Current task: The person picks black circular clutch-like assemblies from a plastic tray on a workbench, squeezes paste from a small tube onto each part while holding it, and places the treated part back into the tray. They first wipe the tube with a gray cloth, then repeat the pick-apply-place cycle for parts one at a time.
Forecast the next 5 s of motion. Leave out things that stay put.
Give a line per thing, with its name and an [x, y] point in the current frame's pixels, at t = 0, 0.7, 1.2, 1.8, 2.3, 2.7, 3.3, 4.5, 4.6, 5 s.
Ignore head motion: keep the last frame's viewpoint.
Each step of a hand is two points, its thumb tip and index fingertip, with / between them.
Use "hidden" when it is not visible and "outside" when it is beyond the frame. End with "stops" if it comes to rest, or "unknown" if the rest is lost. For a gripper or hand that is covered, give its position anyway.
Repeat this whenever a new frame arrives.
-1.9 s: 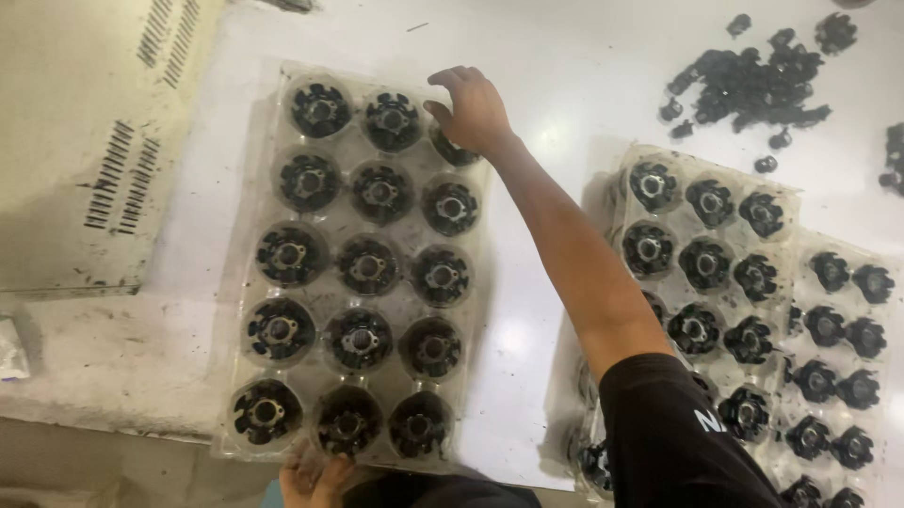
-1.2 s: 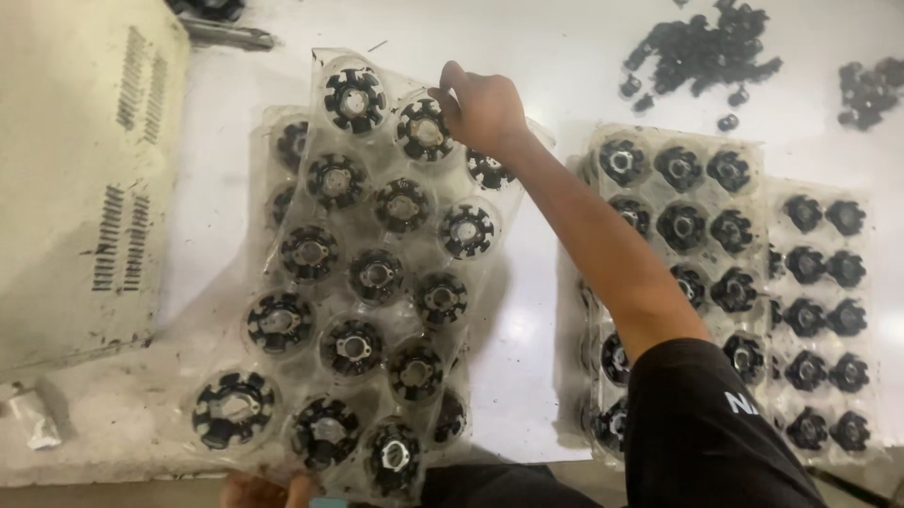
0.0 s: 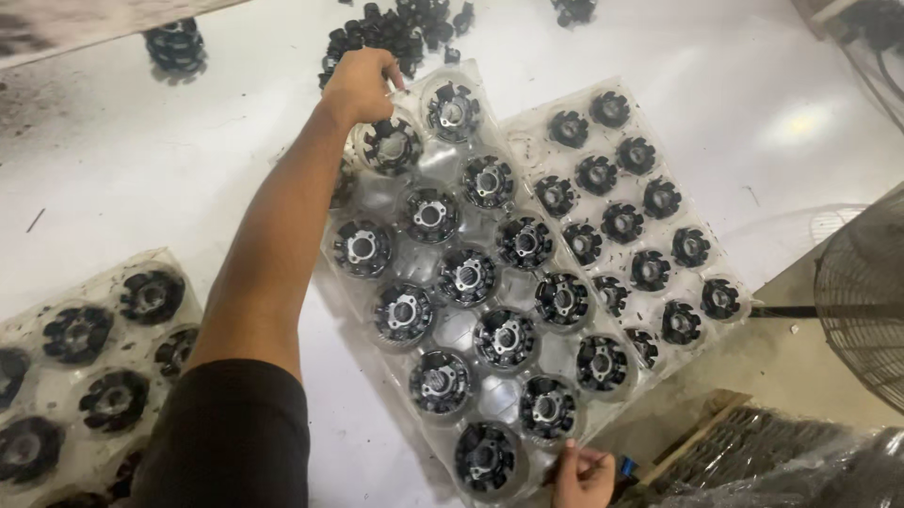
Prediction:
clear plastic parts tray with one empty pocket: [621, 223] [621, 223] [636, 225] [687, 221] [532, 281] [484, 271] [485, 292] stops
left hand: [389, 100]/[401, 84] [508, 92]/[512, 79] [539, 118]/[546, 111] [583, 58]/[594, 44] [384, 77]/[406, 55] [325, 145]/[341, 121] [367, 379]/[337, 339] [263, 501]/[222, 486] outside outside
right hand: [570, 439]/[578, 454] [697, 387]/[690, 389] [691, 353]/[693, 348] [830, 305]/[831, 279] [707, 443]/[716, 397] [595, 444]/[620, 425] [631, 417]/[629, 437] [593, 487]/[598, 484] outside [315, 462]/[321, 438]

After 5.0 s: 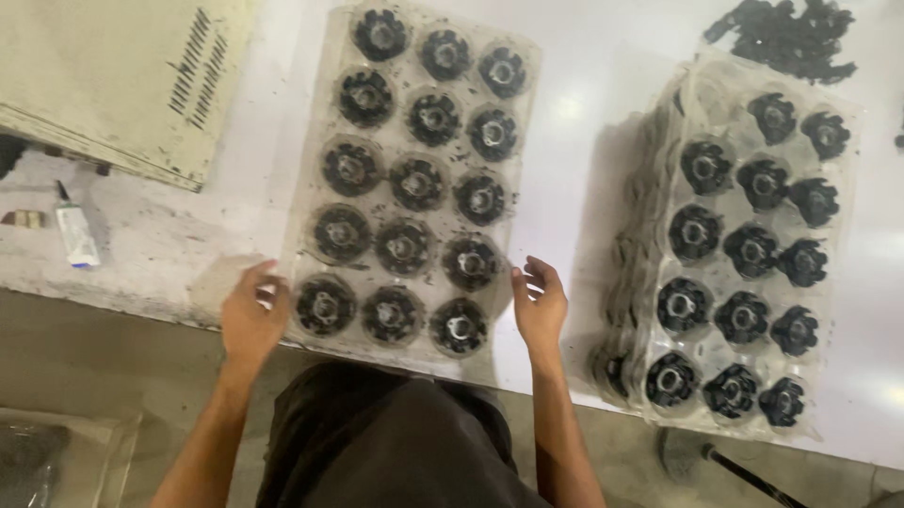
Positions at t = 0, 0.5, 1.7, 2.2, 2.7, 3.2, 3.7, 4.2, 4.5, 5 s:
clear plastic parts tray with black flecks: [417, 183] [425, 191] [423, 162] [378, 195] stops
gray knit glove used as a cloth: hidden hidden hidden hidden hidden [18, 222] [30, 227] [190, 287] [199, 291] [222, 314]
white paste tube with nozzle: [76, 231] [76, 231] [76, 231] [76, 231] [76, 231] [137, 206] [177, 248] [234, 305] [277, 320] [271, 351]
left hand: [285, 285]/[272, 262] [296, 301]/[291, 292] [48, 215]/[45, 210] unknown
right hand: [516, 270]/[527, 259] [503, 282]/[512, 270] [488, 289]/[494, 271] [361, 319]/[366, 311] [76, 234]/[118, 210] [140, 199]/[149, 184] [190, 250]/[191, 227] [242, 303]/[243, 286] [284, 322]/[288, 303] [278, 353]/[280, 336]

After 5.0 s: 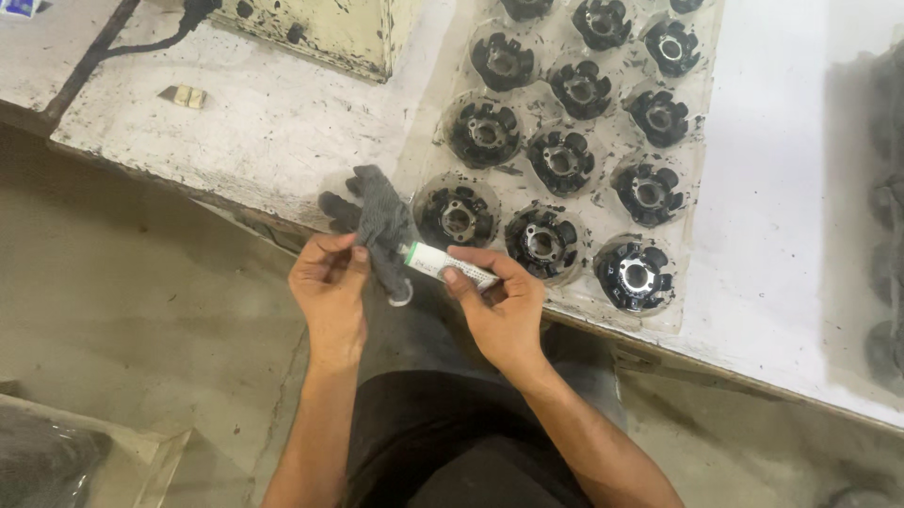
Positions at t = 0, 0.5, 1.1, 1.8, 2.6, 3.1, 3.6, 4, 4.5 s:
gray knit glove used as a cloth: [376, 226] [388, 262] [387, 271] [415, 292] [421, 311] [435, 308] stops
white paste tube with nozzle: [444, 267] [428, 299] [434, 309] [446, 335] [441, 359] [455, 360] stops
left hand: [364, 248]/[353, 239] [369, 275]/[366, 258] [360, 293]/[353, 289] [385, 317]/[386, 307] [397, 310]/[399, 298] [409, 308]/[413, 296] [409, 308]/[413, 297] [416, 309]/[418, 299] [406, 305]/[407, 295]
right hand: [448, 275]/[452, 253] [432, 305]/[428, 286] [466, 327]/[466, 295] [487, 334]/[491, 316] [461, 390]/[454, 387] [473, 366]/[464, 388] [459, 388]/[456, 393] [461, 386]/[457, 395] [479, 366]/[463, 385]

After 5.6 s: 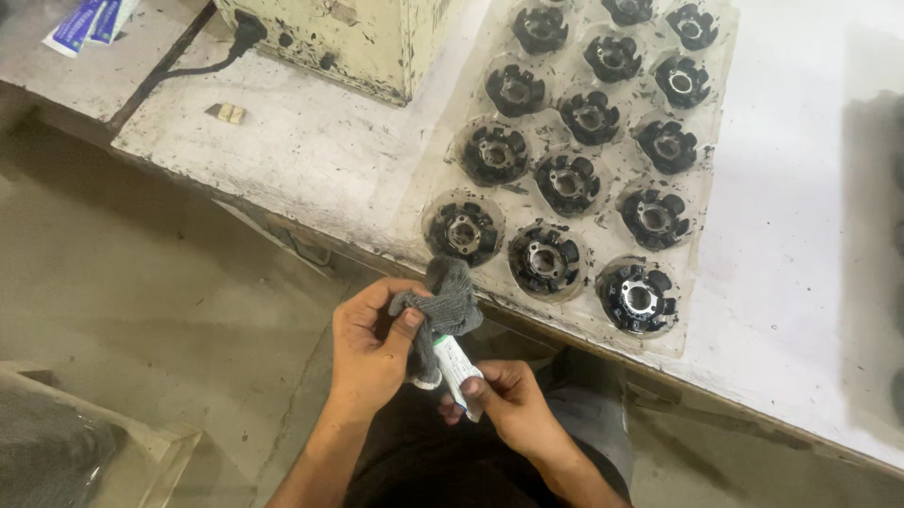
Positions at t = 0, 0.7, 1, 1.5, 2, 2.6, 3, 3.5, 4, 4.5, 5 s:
gray knit glove used as a cloth: [444, 310] [439, 314] [452, 313] [469, 309] [467, 306] [471, 323] [470, 329] [468, 336] [485, 372] [449, 351] [459, 348]
white paste tube with nozzle: [456, 370] [463, 403] [472, 394] [493, 392] [494, 383] [492, 388] [496, 402] [490, 419] [494, 469] [482, 409] [488, 388]
left hand: [421, 306]/[427, 299] [407, 288]/[420, 277] [422, 284]/[436, 272] [456, 283]/[466, 268] [449, 280]/[462, 268] [445, 317]/[451, 301] [440, 320]/[445, 307] [440, 315]/[451, 303] [452, 345]/[471, 339] [415, 344]/[420, 333] [430, 353]/[426, 347]
right hand: [461, 381]/[447, 396] [489, 487]/[500, 443] [494, 483]/[493, 470] [496, 475]/[498, 468] [498, 465]/[502, 448] [504, 423]/[506, 425] [532, 434]/[553, 424] [509, 495]/[516, 459] outside [508, 460]/[498, 391] [497, 401]/[511, 375]

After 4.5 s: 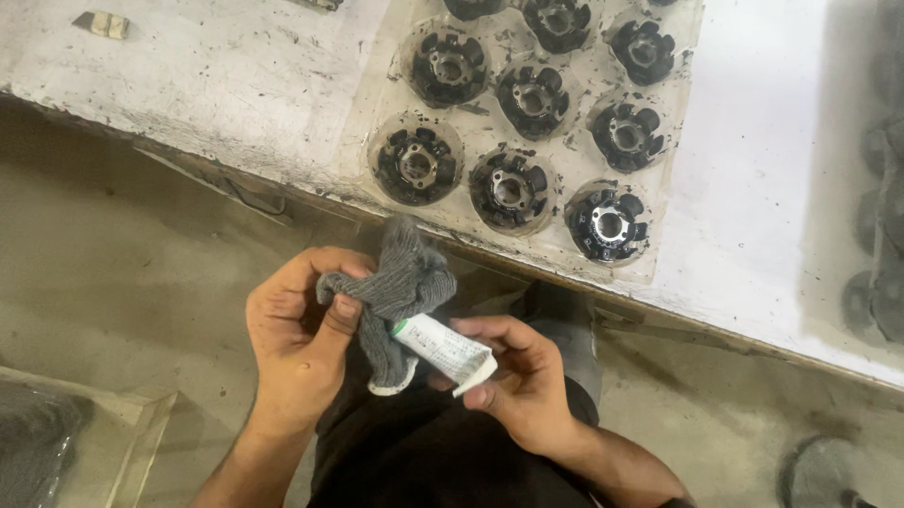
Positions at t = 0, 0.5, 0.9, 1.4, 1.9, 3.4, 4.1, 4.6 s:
gray knit glove used as a cloth: [395, 294] [410, 289] [396, 291] [227, 142] outside outside [311, 150] [301, 155]
white paste tube with nozzle: [444, 350] [452, 327] [448, 321] [483, 279] [503, 280] [476, 273] [400, 206] [391, 240]
left hand: [362, 289]/[367, 276] [383, 297]/[378, 290] [367, 291]/[366, 274] [202, 165]/[160, 122] [364, 138]/[366, 110] outside [340, 224]/[343, 206] [347, 232]/[333, 211]
right hand: [472, 399]/[460, 330] [462, 339]/[475, 312] [464, 327]/[474, 309] [507, 291]/[488, 266] [531, 291]/[504, 274] [511, 283]/[478, 267] [417, 225]/[413, 206] [402, 259]/[403, 233]

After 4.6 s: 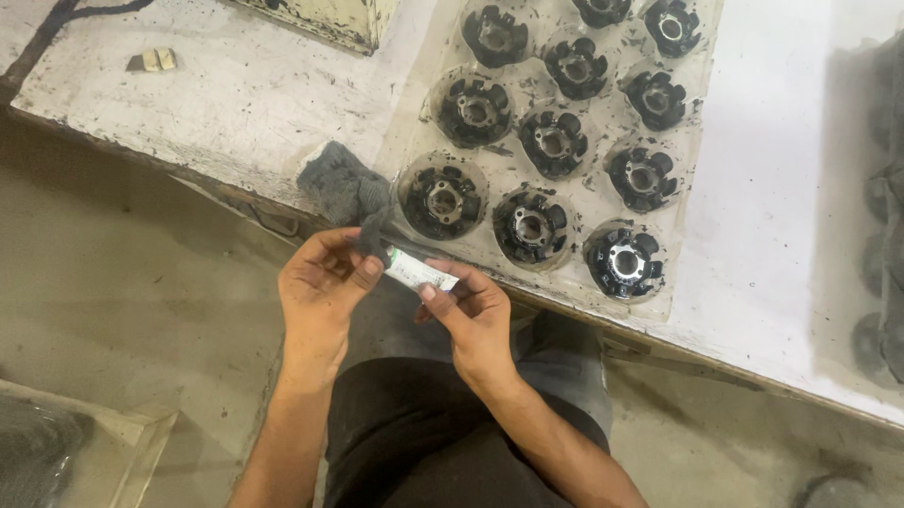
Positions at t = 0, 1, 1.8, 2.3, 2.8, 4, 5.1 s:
gray knit glove used as a cloth: [347, 198] [347, 205] [149, 19] [135, 5] [135, 5] [135, 5] hidden
white paste tube with nozzle: [417, 272] [407, 293] [486, 313] [537, 324] [567, 328] [568, 407] [581, 412]
black circular clutch-like assembly: [442, 202] [442, 202] [442, 202] [444, 200] [437, 233] [477, 322] [483, 319]
left hand: [376, 265]/[364, 244] [350, 260]/[354, 258] [100, 4]/outside [444, 238]/[440, 209] [444, 281]/[424, 241] [467, 341]/[490, 300] [447, 316]/[481, 286]
right hand: [427, 292]/[428, 266] [420, 311]/[419, 288] [503, 330]/[491, 304] [553, 345]/[544, 312] [582, 356]/[576, 316] [580, 419]/[613, 418] [592, 423]/[628, 425]

